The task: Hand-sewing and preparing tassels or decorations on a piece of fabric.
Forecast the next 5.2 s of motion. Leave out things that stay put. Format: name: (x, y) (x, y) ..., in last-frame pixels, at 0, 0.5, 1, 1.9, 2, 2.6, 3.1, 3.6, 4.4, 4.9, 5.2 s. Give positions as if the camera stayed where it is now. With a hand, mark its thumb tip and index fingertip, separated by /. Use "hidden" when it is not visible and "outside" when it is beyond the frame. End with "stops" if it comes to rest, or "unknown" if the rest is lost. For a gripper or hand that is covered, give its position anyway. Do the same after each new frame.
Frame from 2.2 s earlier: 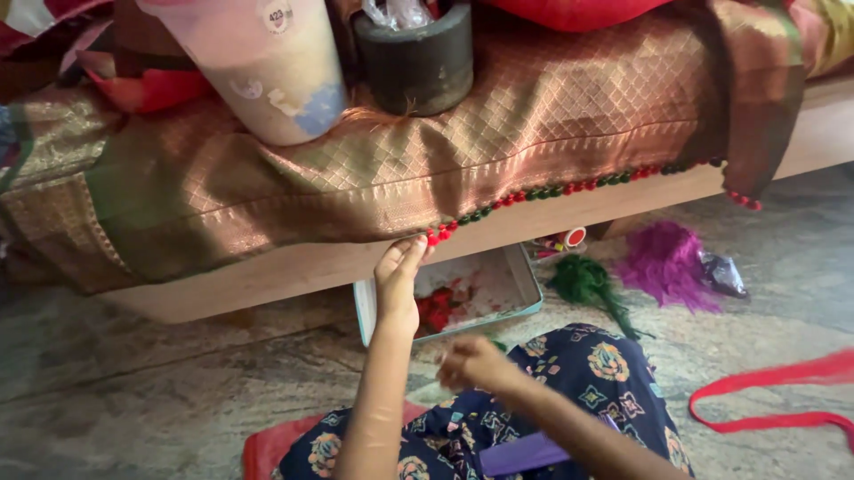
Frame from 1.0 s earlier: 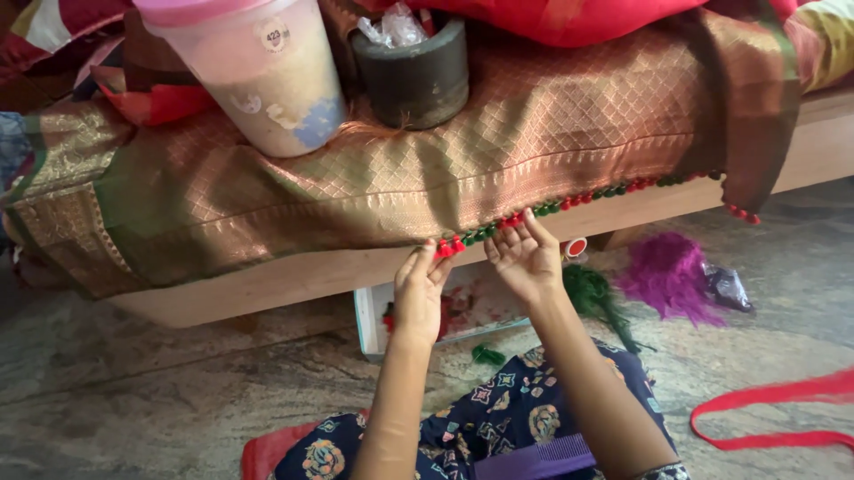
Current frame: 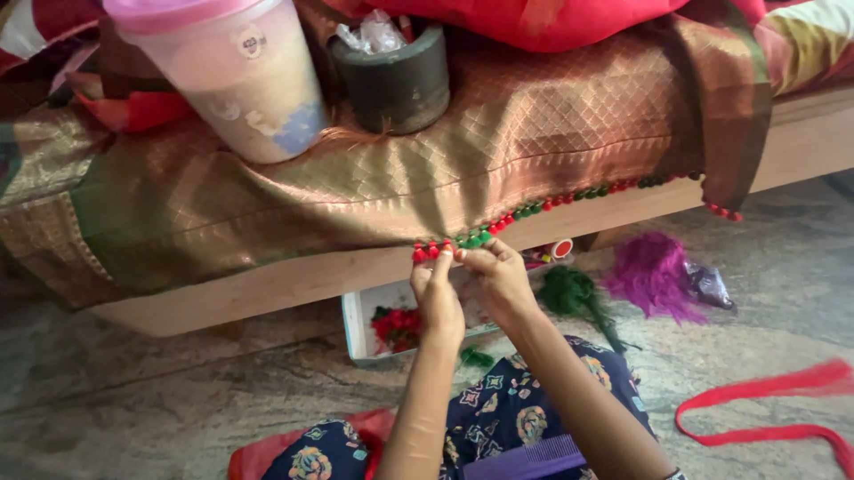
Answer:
gold and green silk saree with tassels: (403, 188) (402, 188) (401, 187) (406, 178) (406, 179) (363, 209) stops
small green thread bundle: (476, 359) (476, 359) (476, 359) (476, 359) (476, 359) (476, 359) (476, 359) (476, 359) hidden hidden (438, 331)
left hand: (445, 250)/(444, 246) (392, 260)/(435, 245) (450, 245)/(455, 246) (409, 241)/(463, 220) (408, 241)/(462, 220) (409, 332)/(423, 323) (295, 477)/(298, 463) (394, 428)/(398, 415) (342, 413)/(336, 411) (347, 409)/(342, 410) (352, 405)/(346, 405)
right hand: (464, 253)/(468, 245) (570, 197)/(550, 211) (585, 191)/(579, 193) (587, 189)/(582, 192) (587, 189)/(582, 192) (539, 310)/(532, 307) (462, 396)/(454, 388) outside (450, 347)/(452, 341) (449, 349)/(450, 330) (467, 322)/(466, 317)

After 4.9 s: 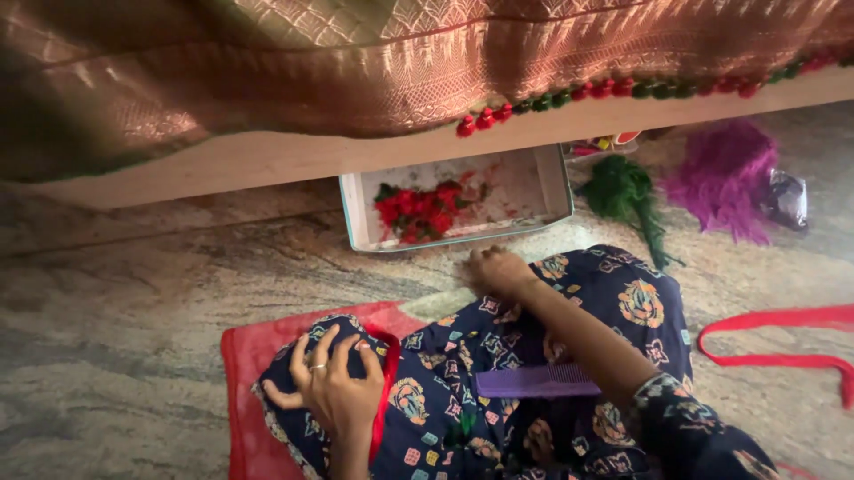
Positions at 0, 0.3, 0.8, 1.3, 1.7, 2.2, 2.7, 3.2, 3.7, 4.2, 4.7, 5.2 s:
gold and green silk saree with tassels: (420, 64) (420, 64) (420, 64) (420, 64) (420, 64) (420, 64) (420, 64) (420, 64) (420, 64) (420, 64) (459, 104) (464, 102)
small green thread bundle: hidden (501, 284) (554, 403) outside outside outside outside outside outside (587, 440) (501, 352) (519, 346)
left hand: (361, 342)/(355, 342) (367, 339)/(359, 337) (466, 302)/(467, 283) (518, 302)/(512, 295) (515, 306)/(508, 309) (494, 288)/(493, 294) (488, 285)/(487, 291) (500, 267)/(505, 249) (529, 344)/(524, 340) (451, 194)/(443, 181) (438, 173)/(438, 182) (440, 172)/(443, 180)
right hand: (474, 277)/(476, 255) (503, 251)/(502, 244) (527, 250)/(523, 251) (527, 257)/(522, 257) (523, 271)/(519, 271) (534, 252)/(532, 253) (536, 250)/(537, 251) (529, 267)/(529, 268) (541, 251)/(539, 251) (532, 228)/(522, 226) (456, 206)/(454, 205) (464, 194)/(463, 193)

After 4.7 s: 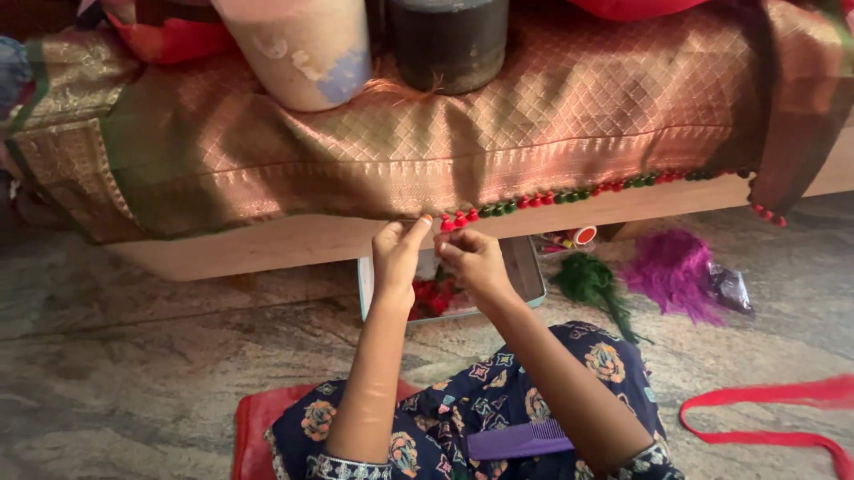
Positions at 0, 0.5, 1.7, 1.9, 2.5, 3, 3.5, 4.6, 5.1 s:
small green thread bundle: (442, 275) (449, 264) (439, 272) (450, 271) (448, 269) (424, 265) (430, 257) hidden (455, 255)
sewing needle: hidden hidden (437, 225) (437, 225) (437, 225) (433, 194) hidden hidden hidden
left hand: (425, 218)/(425, 225) (426, 216)/(428, 223) (428, 217)/(431, 223) (428, 218)/(431, 222) (427, 217)/(430, 221) (430, 217)/(428, 222) (430, 206)/(443, 223) (451, 211)/(458, 210) (445, 214)/(458, 210)
right hand: (440, 245)/(438, 244) (445, 234)/(444, 233) (442, 234)/(441, 236) (443, 236)/(441, 237) (443, 233)/(443, 235) (450, 229)/(459, 219) (454, 214)/(451, 215) (459, 187)/(458, 179) (462, 172)/(461, 166)

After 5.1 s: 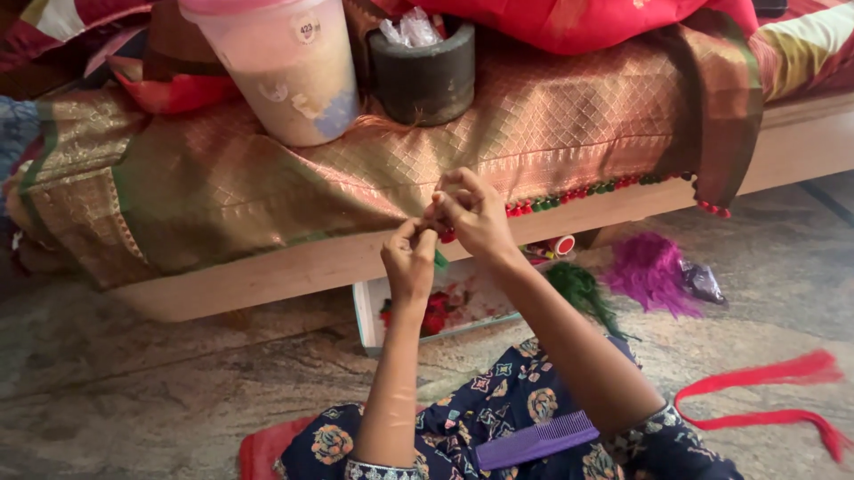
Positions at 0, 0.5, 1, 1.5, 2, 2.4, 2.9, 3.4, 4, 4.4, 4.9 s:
gold and green silk saree with tassels: (403, 173) (407, 173) (419, 185) hidden hidden hidden (412, 198) stops
small green thread bundle: (439, 259) (436, 239) (454, 255) (446, 296) (440, 269) stops
small green thread bundle: outside outside outside outside outside (469, 473) outside (485, 356) (489, 341) (498, 331) (492, 321)
left hand: (427, 231)/(439, 227) (418, 234)/(434, 223) (431, 235)/(437, 223) (433, 256)/(415, 226) (430, 292)/(432, 276) (429, 305)/(431, 293) (447, 311)/(449, 299) (465, 309)/(475, 301) (485, 324)/(485, 322) (477, 320)/(481, 323) (460, 307)/(466, 315)
right hand: (440, 192)/(438, 186) (454, 178)/(455, 178) (474, 220)/(477, 219) (516, 388)/(519, 388) outside outside outside (490, 336)/(488, 334) (494, 297)/(487, 292) (498, 295)/(495, 293) (504, 289)/(503, 287)

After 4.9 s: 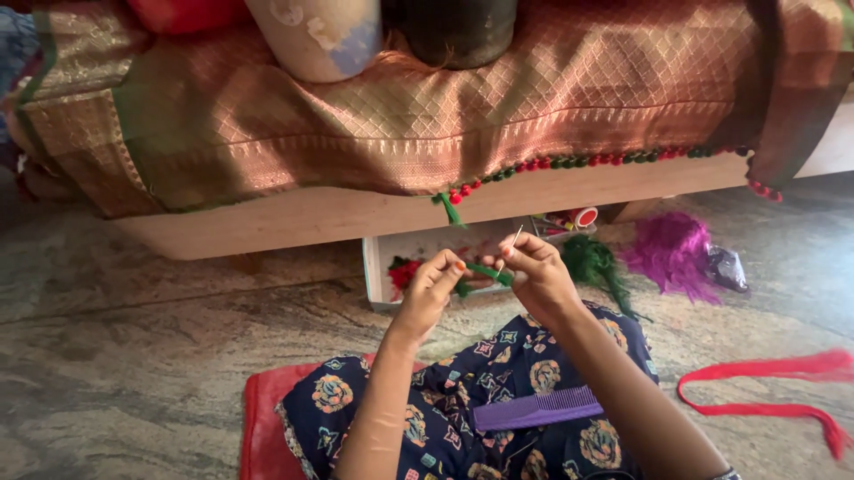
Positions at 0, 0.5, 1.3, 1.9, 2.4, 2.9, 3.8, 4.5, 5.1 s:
gold and green silk saree with tassels: (430, 129) (430, 129) (425, 128) (418, 130) (413, 134) (411, 130) stops
small green thread bundle: (448, 208) (448, 208) (448, 208) (441, 235) hidden hidden (432, 225) stops
small green thread bundle: (488, 272) (463, 267) (517, 280) (500, 285) hidden hidden (449, 279) hidden hidden
left hand: (460, 264)/(465, 273) (446, 249)/(451, 256) (440, 203)/(436, 210) (438, 219)/(431, 226) (433, 239)/(432, 239) (435, 232)/(424, 220) (435, 218)/(428, 229) (431, 226)/(435, 228) (430, 227)/(435, 229)
right hand: (506, 249)/(505, 248) (500, 254)/(499, 255) (502, 259)/(501, 263) (491, 255)/(490, 257) (434, 209)/(428, 228) (432, 219)/(428, 236) (438, 251)/(437, 248) (453, 221)/(457, 217) (449, 222)/(441, 218)

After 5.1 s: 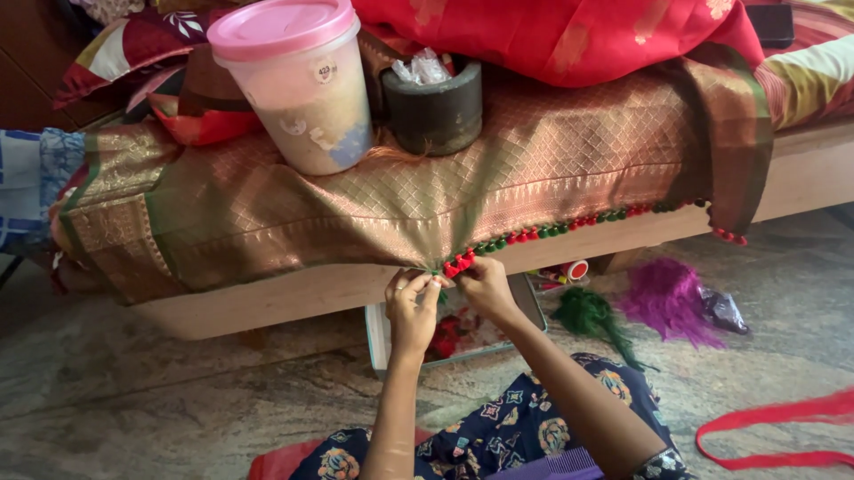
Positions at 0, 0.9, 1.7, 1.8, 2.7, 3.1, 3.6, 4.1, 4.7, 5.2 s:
right hand: (456, 274)/(449, 271) (455, 280)/(451, 274) (434, 280)/(438, 266) (435, 278)/(439, 271) (454, 233)/(447, 235) (448, 258)/(439, 259) (460, 232)/(459, 229) (462, 253)/(455, 261) (461, 241)/(454, 240) (460, 246)/(453, 245)

